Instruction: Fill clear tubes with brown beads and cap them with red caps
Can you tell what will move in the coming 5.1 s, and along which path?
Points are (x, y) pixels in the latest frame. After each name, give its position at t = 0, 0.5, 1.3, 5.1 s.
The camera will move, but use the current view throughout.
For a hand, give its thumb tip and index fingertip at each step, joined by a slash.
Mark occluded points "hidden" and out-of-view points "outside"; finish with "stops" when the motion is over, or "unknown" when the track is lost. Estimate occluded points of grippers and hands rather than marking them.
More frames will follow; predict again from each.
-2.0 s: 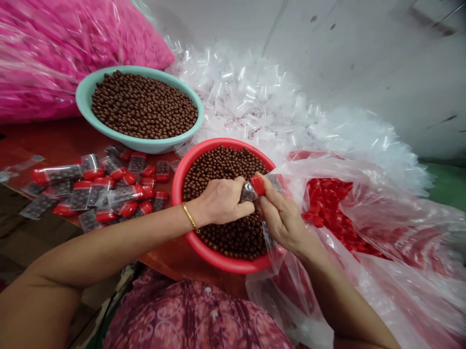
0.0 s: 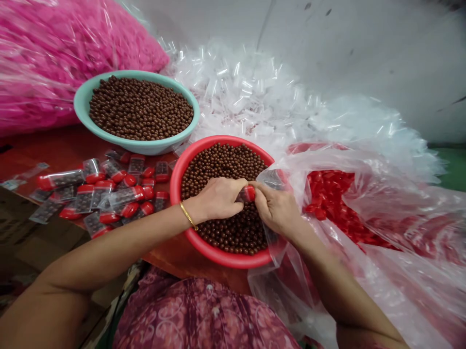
clear bead tube with red cap: (246, 194) (248, 200) (231, 176) (145, 234)
left hand: (238, 200)/(240, 198) (243, 201)/(240, 204) (227, 188)/(229, 185) (220, 192)/(239, 194)
right hand: (255, 192)/(244, 194) (285, 183)/(249, 172) (302, 162)/(249, 147) unknown

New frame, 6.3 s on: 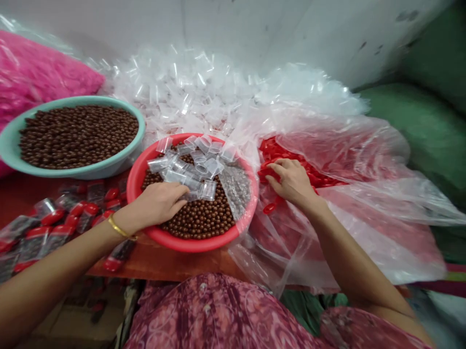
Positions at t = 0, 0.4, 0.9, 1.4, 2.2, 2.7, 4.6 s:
clear plastic tube: hidden (185, 195) (189, 201) (195, 198) (208, 191) (202, 189) hidden
red cap: hidden (289, 148) (301, 179) (297, 189) (229, 177) (212, 180) hidden
left hand: (186, 200)/(187, 198) (183, 197)/(188, 185) (183, 203)/(189, 200) (191, 203)/(191, 209) (211, 203)/(216, 189) (211, 197)/(212, 190) unknown
right hand: (268, 176)/(266, 169) (285, 156)/(286, 151) (287, 186)/(293, 180) (291, 195)/(285, 186) (232, 184)/(222, 176) (218, 191)/(204, 174) (270, 203)/(263, 200)

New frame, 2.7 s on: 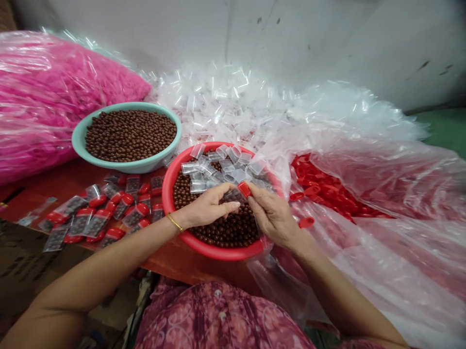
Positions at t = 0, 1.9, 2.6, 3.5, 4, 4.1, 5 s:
clear plastic tube: hidden hidden hidden (239, 198) (229, 201) (231, 200) (241, 192)
red cap: (306, 222) (293, 218) (296, 219) (305, 219) (286, 205) (284, 210) (269, 186)
right hand: (250, 201)/(237, 182) (298, 222)/(290, 218) (300, 222)/(293, 220) (306, 223)/(299, 220) (286, 209)/(280, 208) (285, 214)/(279, 211) (264, 188)/(259, 189)

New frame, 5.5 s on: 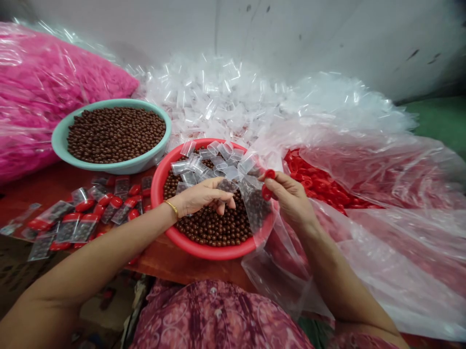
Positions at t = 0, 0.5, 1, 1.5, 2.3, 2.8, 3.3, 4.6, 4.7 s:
clear plastic tube: (227, 186) (228, 190) (231, 190) (228, 192) (228, 201) (236, 222) (104, 204) hidden hidden
red cap: (269, 179) (247, 180) (239, 181) (237, 183) (235, 197) (243, 220) (116, 194) hidden hidden
left hand: (236, 198)/(233, 194) (239, 203)/(236, 197) (237, 201)/(241, 187) (237, 201)/(235, 197) (235, 212)/(237, 209) (239, 232)/(237, 232) (123, 198)/(117, 199) (224, 210)/(230, 193) (227, 209)/(225, 196)
right hand: (262, 179)/(260, 180) (250, 186)/(259, 187) (244, 190)/(235, 190) (241, 191)/(228, 183) (235, 204)/(226, 200) (240, 186)/(219, 166) (280, 193)/(270, 184) (302, 195)/(302, 194) (301, 194)/(303, 192)

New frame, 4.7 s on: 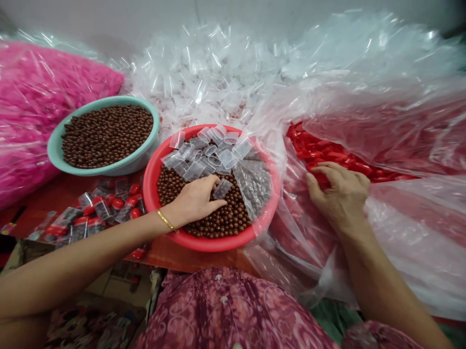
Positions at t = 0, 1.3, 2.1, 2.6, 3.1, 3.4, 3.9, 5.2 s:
clear plastic tube: (222, 189) (217, 186) (221, 200) (226, 217) hidden hidden hidden hidden
red cap: hidden (244, 163) (229, 198) (234, 218) hidden hidden hidden hidden
clear plastic tube: hidden hidden hidden hidden (194, 175) (200, 171) (220, 194) (224, 183)
red cap: hidden hidden hidden (289, 204) (294, 198) (303, 191) (303, 192) (218, 176)
left hand: (223, 200)/(221, 186) (225, 196)/(229, 186) (231, 213)/(225, 205) (227, 217)/(222, 213) unknown
right hand: (307, 174)/(310, 171) (242, 178)/(228, 161) (227, 178)/(216, 181) (224, 180)/(206, 163) (296, 202)/(296, 199) (301, 199)/(303, 192) (301, 198)/(301, 191) (230, 190)/(213, 166)

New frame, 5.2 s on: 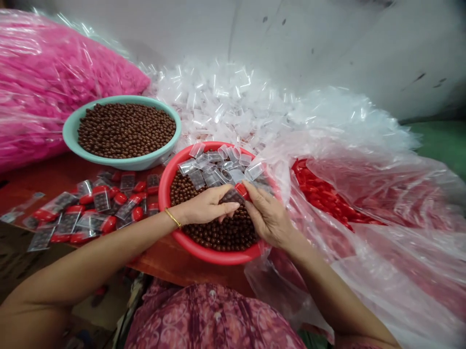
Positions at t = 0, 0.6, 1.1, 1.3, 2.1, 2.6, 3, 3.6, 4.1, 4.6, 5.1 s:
clear plastic tube: (232, 198) (238, 213) (209, 226) hidden hidden hidden hidden hidden hidden hidden hidden
red cap: (242, 190) (253, 213) (230, 225) hidden hidden hidden hidden hidden hidden hidden hidden
clear plastic tube: hidden hidden hidden hidden (203, 172) (216, 181) (233, 192) (232, 195) (233, 198) stops
red cap: hidden hidden hidden hidden (329, 204) (336, 205) (302, 199) (246, 189) (260, 185) (234, 178) (238, 183)
left hand: (240, 206)/(236, 206) (251, 229)/(240, 221) (220, 234)/(208, 232) unknown
right hand: (248, 205)/(238, 180) (263, 183)/(236, 180) (269, 197)/(237, 186) (321, 190)/(320, 184) (325, 210)/(324, 199) (330, 209)/(329, 203) (331, 202)/(330, 200) (247, 198)/(233, 193) (259, 179)/(251, 187) (236, 186)/(231, 196) (244, 197)/(231, 199)

